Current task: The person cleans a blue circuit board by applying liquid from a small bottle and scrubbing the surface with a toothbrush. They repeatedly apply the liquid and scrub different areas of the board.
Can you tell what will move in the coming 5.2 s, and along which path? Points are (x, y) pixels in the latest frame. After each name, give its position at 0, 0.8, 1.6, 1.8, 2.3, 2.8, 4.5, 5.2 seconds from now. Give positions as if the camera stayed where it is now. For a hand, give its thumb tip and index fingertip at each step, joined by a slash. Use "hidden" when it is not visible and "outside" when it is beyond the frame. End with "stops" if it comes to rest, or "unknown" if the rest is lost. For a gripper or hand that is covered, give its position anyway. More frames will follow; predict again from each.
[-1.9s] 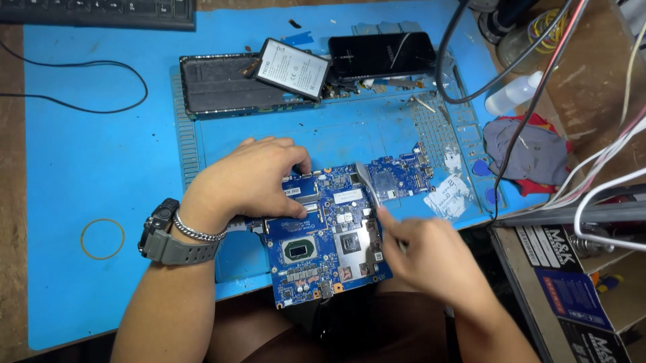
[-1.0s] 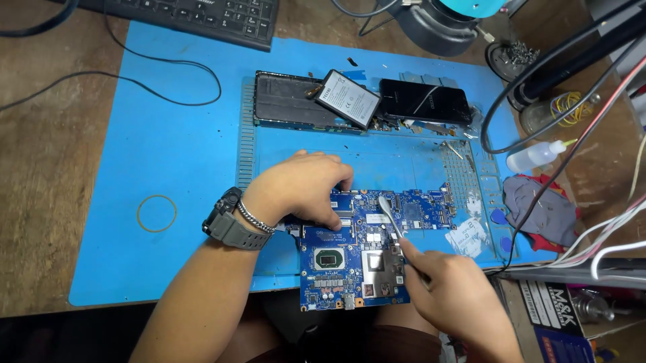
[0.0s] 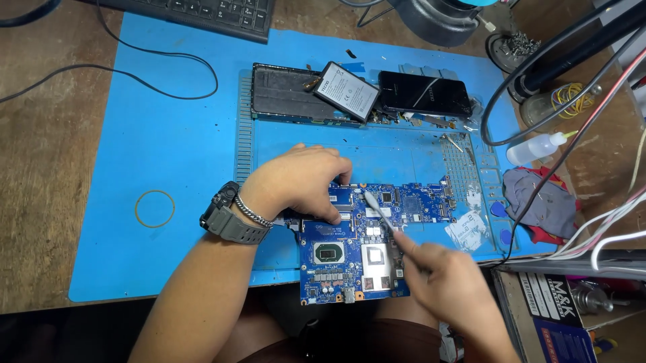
gray and white toothbrush: (391, 227) (410, 199) (401, 206) (398, 207) (398, 214) (397, 213) (406, 209) (385, 239)
right hand: (406, 263)/(397, 232) (448, 199)/(418, 197) (434, 214)/(407, 209) (438, 216)/(410, 209) (442, 228)/(413, 210) (441, 229)/(412, 210) (423, 244)/(413, 219) (406, 266)/(394, 236)

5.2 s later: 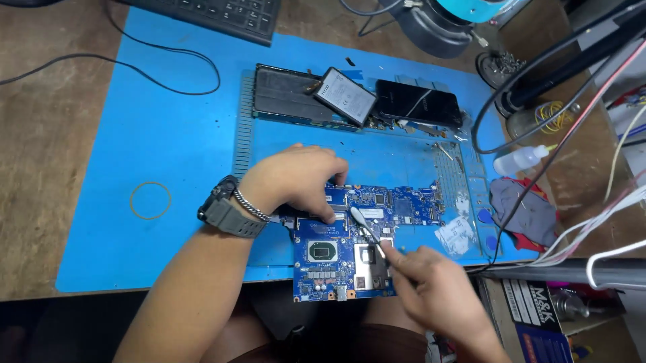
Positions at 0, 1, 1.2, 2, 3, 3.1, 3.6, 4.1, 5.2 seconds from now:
gray and white toothbrush: (376, 240) (383, 235) (396, 226) (381, 243) (398, 217) (408, 230) (399, 230) (398, 218) (373, 208)
right hand: (396, 266)/(385, 237) (393, 270)/(382, 241) (410, 263)/(398, 234) (398, 283)/(389, 252) (402, 253)/(400, 224) (414, 263)/(409, 235) (408, 261)/(402, 230) (405, 248)/(398, 220) (399, 229)/(382, 212)

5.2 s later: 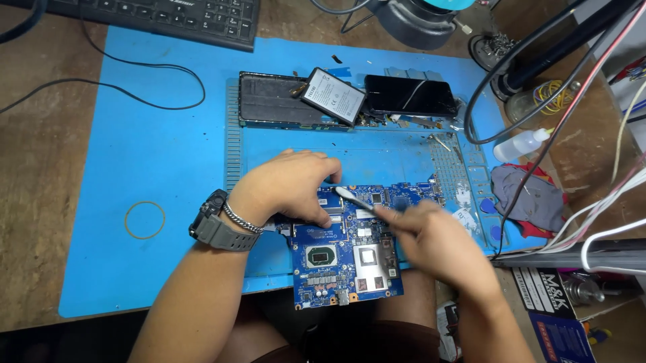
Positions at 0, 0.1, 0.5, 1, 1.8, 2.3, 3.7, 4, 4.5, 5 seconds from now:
gray and white toothbrush: (370, 208) (370, 200) (360, 193) (368, 187) (338, 189) (340, 191) (336, 192) (332, 193) (362, 195) (348, 201)
left hand: (330, 225)/(336, 185) (330, 224)/(334, 187) (330, 224)/(334, 189) (330, 224)/(335, 188) (295, 187)/(310, 185) (291, 178)/(306, 184) (293, 178)/(307, 183) (293, 177)/(309, 185) (287, 178)/(310, 187) (288, 187)/(309, 194)
right hand: (397, 227)/(380, 211) (396, 206)/(377, 198) (400, 195)/(375, 190) (401, 188)/(378, 185) (373, 189)/(355, 189) (375, 192)/(357, 192) (367, 193)/(349, 192) (367, 191)/(350, 192) (394, 199)/(375, 192) (386, 197)/(353, 198)

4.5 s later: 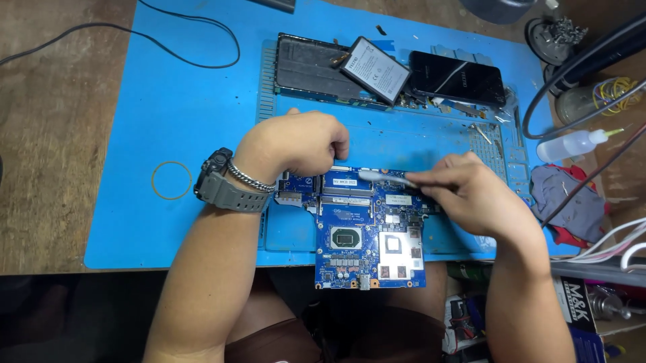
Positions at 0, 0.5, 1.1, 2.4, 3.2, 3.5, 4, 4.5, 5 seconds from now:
gray and white toothbrush: (400, 180) (381, 184) (380, 185) (518, 210) stops
small squeeze bottle with yellow nozzle: (570, 145) (570, 145) (570, 145) (559, 152) (413, 199) (388, 196) (390, 190) (433, 194) (457, 195)
left hand: (320, 153)/(341, 166) (319, 163)/(340, 173) (321, 163)/(339, 173) (320, 165)/(339, 174) (326, 173)/(343, 170) stops
right hand: (428, 188)/(409, 179) (419, 185)/(384, 182) (425, 193)/(389, 189) (540, 157)/(572, 149) (433, 205)/(422, 188) (407, 201)/(394, 184) (408, 195)/(394, 176) (449, 204)/(437, 180) (458, 204)/(455, 177)

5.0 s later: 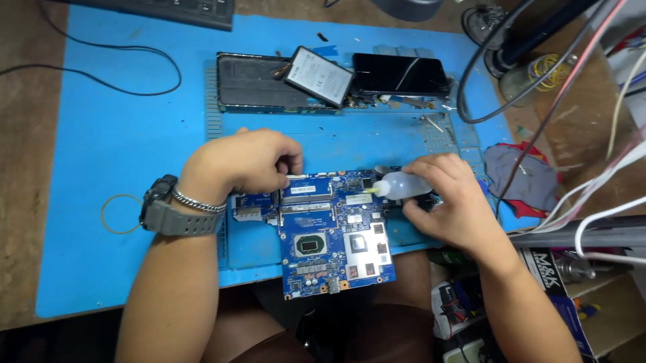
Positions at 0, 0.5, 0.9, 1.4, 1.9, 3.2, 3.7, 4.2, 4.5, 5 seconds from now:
small squeeze bottle with yellow nozzle: (403, 187) (333, 187) (339, 185) (353, 187) (407, 185) (418, 211) (433, 211) (442, 205) (423, 212) (404, 209)
right hand: (413, 195)/(404, 169) (354, 193)/(337, 174) (361, 191)/(343, 173) (376, 192)/(358, 175) (419, 197)/(407, 171) (435, 218)/(420, 199) (448, 220)/(434, 199) (456, 215)/(446, 196) (436, 222)/(422, 201) (419, 216)/(405, 198)

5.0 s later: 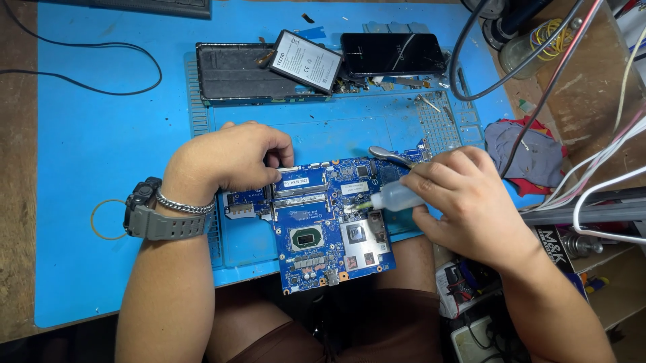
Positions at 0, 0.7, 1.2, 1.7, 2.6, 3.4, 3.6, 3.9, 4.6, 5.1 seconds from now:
gray and white toothbrush: (404, 161) (404, 161) (404, 161) (404, 161) (410, 168) (387, 190) (346, 186) (341, 180) (328, 199) (279, 213)
small squeeze bottle with yellow nozzle: (399, 196) (390, 202) (453, 172) (552, 96) (507, 94) stops
left hand: (275, 174)/(288, 174) (275, 172)/(287, 174) (278, 177)/(284, 171) (277, 178)/(286, 173) (294, 187)/(295, 169) (279, 195)/(282, 167) (268, 188)/(275, 169) (261, 181)/(273, 170) (260, 180)/(276, 169) (262, 180)/(281, 172)
right hand: (416, 201)/(401, 184) (410, 206)/(394, 186) (450, 190)/(471, 153) (527, 105)/(559, 93) (423, 178)/(415, 164) (411, 198)/(399, 188) (376, 192)/(357, 190) (365, 179)/(345, 182) (343, 220)/(331, 215) (283, 268)/(284, 222)

